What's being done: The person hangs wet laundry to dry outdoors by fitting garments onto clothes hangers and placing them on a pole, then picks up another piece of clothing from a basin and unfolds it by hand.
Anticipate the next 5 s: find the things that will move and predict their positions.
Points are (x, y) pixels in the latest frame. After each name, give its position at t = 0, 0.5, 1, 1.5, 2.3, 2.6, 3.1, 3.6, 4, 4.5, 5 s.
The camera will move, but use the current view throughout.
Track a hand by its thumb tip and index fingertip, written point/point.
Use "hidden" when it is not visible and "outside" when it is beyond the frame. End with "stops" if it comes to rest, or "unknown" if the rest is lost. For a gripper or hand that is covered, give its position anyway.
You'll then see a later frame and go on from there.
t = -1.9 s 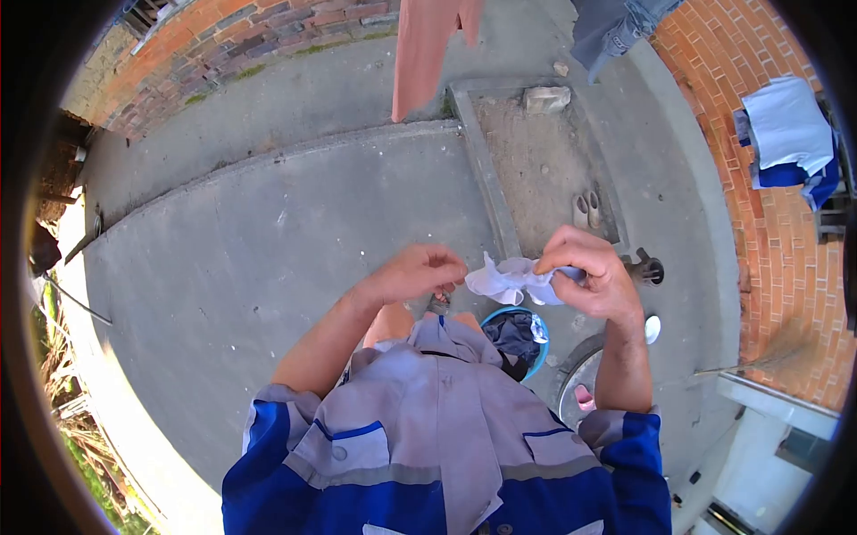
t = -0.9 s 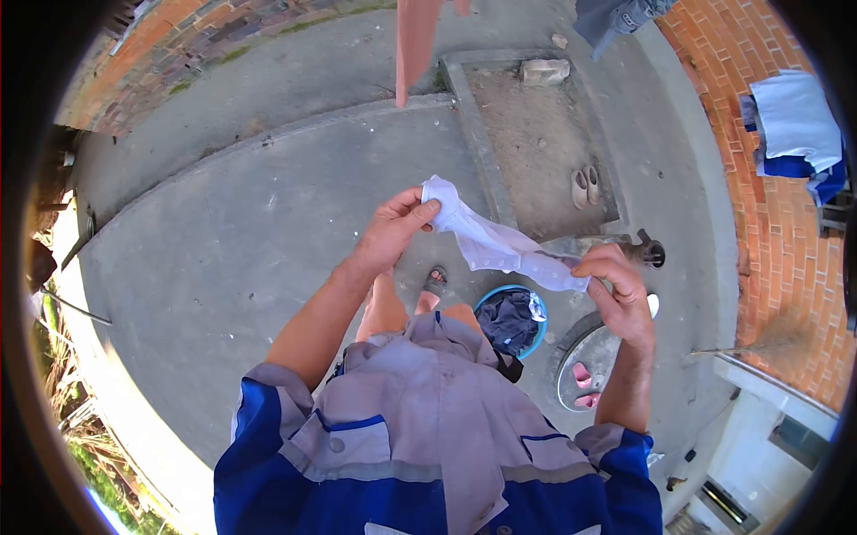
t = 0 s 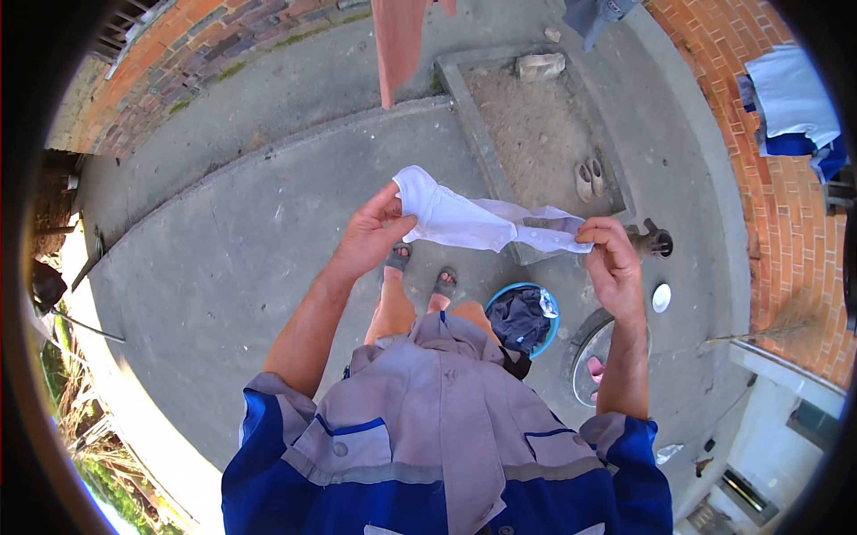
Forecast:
pale lavender bra: (485, 223) (481, 187) (485, 157) (503, 175) (429, 171) (425, 189) (330, 183) (227, 116) (198, 66) (238, 97) (249, 122)
left hand: (411, 219)/(411, 183) (404, 167)/(405, 123) (391, 124)/(392, 96) (448, 106)/(456, 34) (349, 138)/(349, 58) (379, 161)/(388, 92) (283, 158)/(300, 108) (268, 181)/(254, 151) (281, 169)/(265, 139) (269, 172)/(258, 159) (191, 194)/(198, 181)
right hand: (587, 250)/(582, 240) (604, 188)/(599, 179) (610, 134)/(601, 124) (553, 141)/(557, 111) (459, 262)/(453, 240) (437, 266)/(431, 225) (352, 237)/(335, 218) (268, 61)/(253, 51) (215, 19)/(215, 16) (181, 52)/(181, 44) (307, 23)/(309, 28)

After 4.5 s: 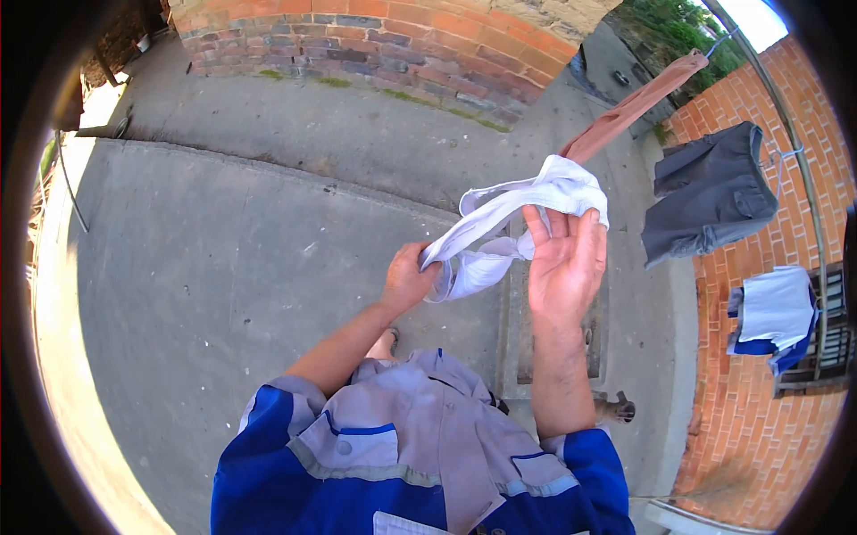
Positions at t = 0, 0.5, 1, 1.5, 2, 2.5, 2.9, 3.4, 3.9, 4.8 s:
pale lavender bra: (512, 221) (477, 229) (531, 227) (558, 230) (516, 255) (465, 278) (493, 265) (485, 248) (461, 248) (477, 265)
left hand: (438, 264)/(429, 244) (350, 224)/(354, 213) (450, 330)/(460, 306) (517, 261)/(508, 235) (515, 246)/(510, 226) (521, 300)/(520, 263) (452, 303)/(450, 283) (446, 298)/(447, 296) (386, 256)/(380, 235) (405, 303)/(405, 268)
right hand: (595, 214)/(580, 188) (576, 207)/(565, 203) (595, 208)/(581, 188) (609, 222)/(602, 200) (542, 239)/(530, 236) (518, 256)/(509, 250) (542, 242)/(538, 222) (557, 219)/(556, 194) (541, 229)/(537, 214) (550, 239)/(546, 225)

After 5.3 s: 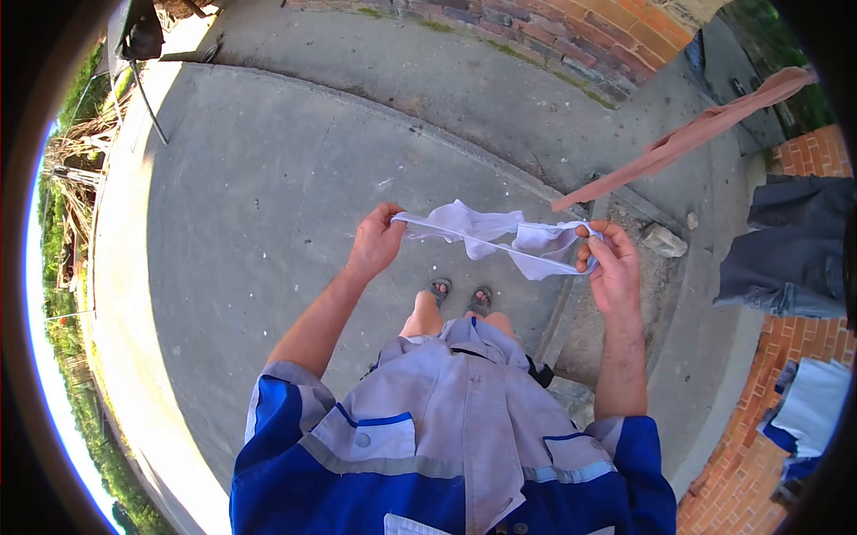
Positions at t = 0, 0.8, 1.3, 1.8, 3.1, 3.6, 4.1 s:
pale lavender bra: (493, 234) (505, 243) (524, 240) (496, 273) (502, 245) (507, 257) (500, 257)
left hand: (401, 220)/(400, 214) (420, 223)/(424, 209) (424, 201)/(425, 199) (425, 209)/(427, 213) (433, 218)/(443, 201) (489, 268)/(513, 243) (464, 270)/(479, 240)
right hand: (593, 240)/(593, 224) (586, 267)/(580, 230) (623, 235)/(614, 242) (578, 270)/(570, 265) (587, 271)/(586, 271) (510, 273)/(503, 269) (519, 260)/(508, 250)

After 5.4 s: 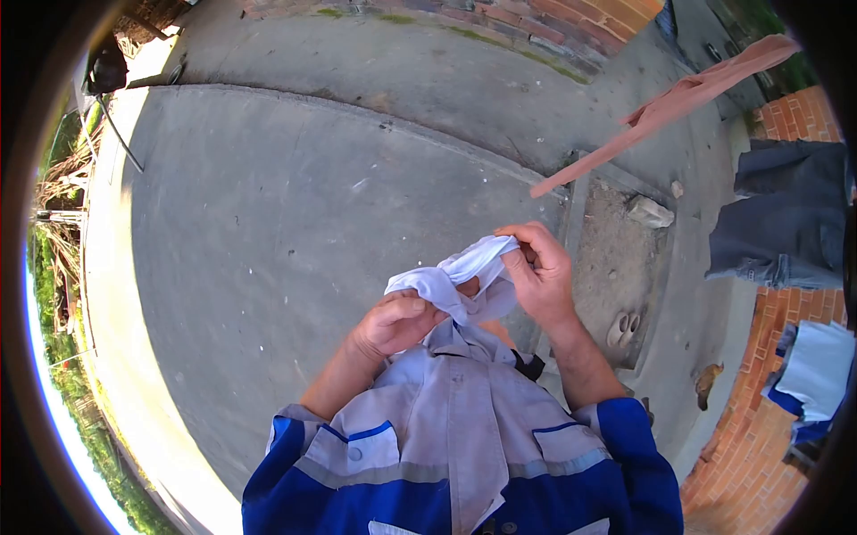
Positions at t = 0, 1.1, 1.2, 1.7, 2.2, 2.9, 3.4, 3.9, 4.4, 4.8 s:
pale lavender bra: (458, 277) (489, 268) (487, 264) (450, 239) (471, 261) (521, 246) (517, 279) (488, 269) (474, 271) (484, 263)
left hand: (416, 299)/(460, 280) (450, 279)/(449, 266) (476, 278)/(472, 255) (340, 210)/(348, 206) (399, 242)/(395, 223) (459, 278)/(469, 259) (438, 299)/(461, 295) (438, 268)/(459, 261) (426, 253)/(428, 247) (484, 274)/(487, 237)
right hand: (501, 249)/(501, 237) (511, 243)/(507, 231) (500, 248)/(497, 234) (562, 259)/(568, 242) (555, 249)/(556, 231) (623, 232)/(632, 217) (644, 217)/(651, 204) (539, 266)/(537, 253) (511, 287)/(510, 279) (488, 260)/(485, 254)

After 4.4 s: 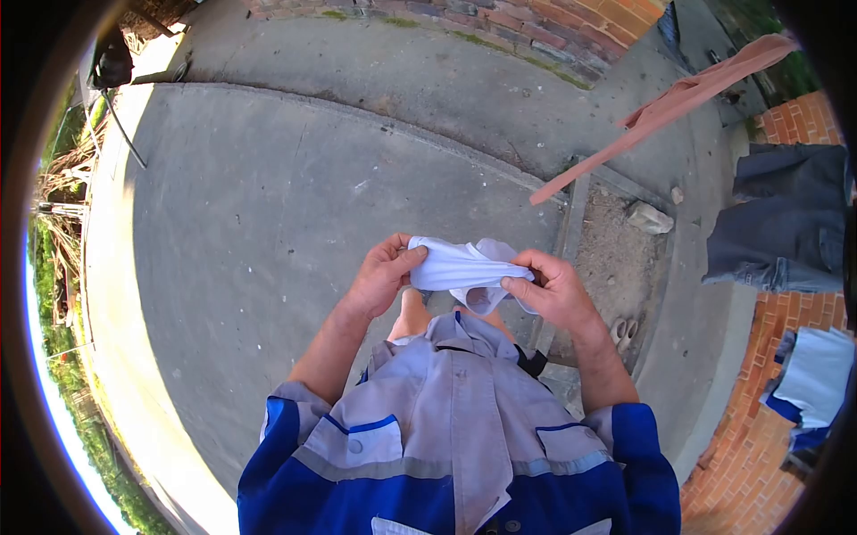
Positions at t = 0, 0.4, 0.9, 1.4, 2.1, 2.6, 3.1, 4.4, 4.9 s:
pale lavender bra: (469, 269) (479, 260) (487, 244) (478, 233) (478, 241) (492, 225) (489, 235) (464, 264) (456, 257)
left hand: (422, 250)/(425, 245) (479, 271)/(482, 234) (384, 228)/(394, 219) (382, 209)/(391, 195) (376, 230)/(381, 204) (374, 222)/(380, 222) (371, 214)/(377, 215) (455, 254)/(462, 248) (456, 235)/(462, 237)
right hand: (505, 284)/(505, 276) (483, 257)/(480, 252) (594, 232)/(597, 221) (562, 262)/(569, 227) (608, 209)/(604, 201) (595, 189)/(589, 192) (577, 219)/(577, 209) (507, 252)/(501, 220) (465, 291)/(469, 262)

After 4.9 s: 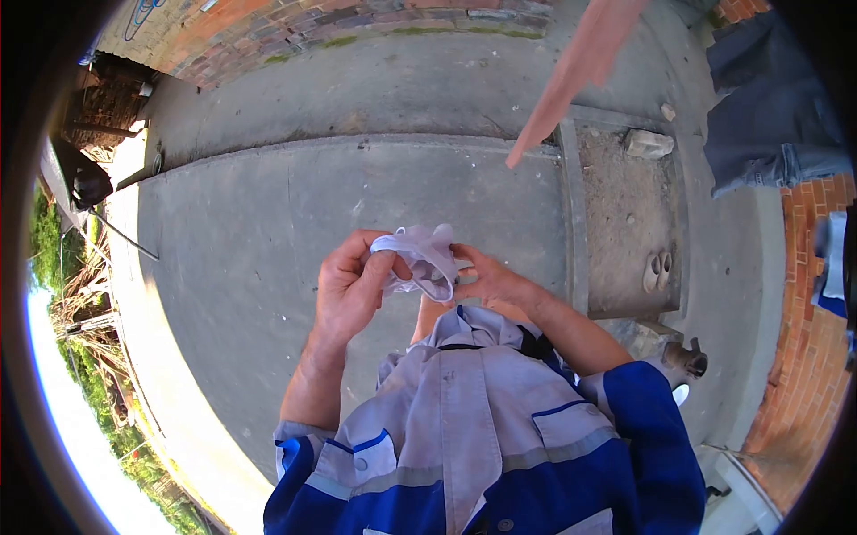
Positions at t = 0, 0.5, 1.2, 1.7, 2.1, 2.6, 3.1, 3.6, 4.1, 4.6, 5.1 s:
pale lavender bra: (420, 259) (447, 246) (455, 272) (460, 282) (470, 277) (488, 247) (471, 241) (458, 258) (442, 240) (385, 255) (368, 218)
left hand: (388, 248)/(399, 246) (405, 250)/(411, 254) (474, 325)/(494, 314) (471, 317)/(488, 313) (487, 336)/(495, 333) (465, 305)/(477, 300) (432, 270)/(440, 267) (397, 243)/(408, 242) (384, 238)/(394, 233) (423, 268)/(424, 254) (361, 234)/(359, 210)
right hand: (452, 286)/(451, 255) (485, 266)/(473, 268) (453, 300)/(445, 244) (461, 309)/(458, 283) (459, 278)/(470, 250) (493, 230)/(493, 227) (503, 233)/(491, 226) (504, 255)/(489, 250) (494, 240)/(492, 205) (429, 274)/(410, 245) (375, 191)/(361, 181)

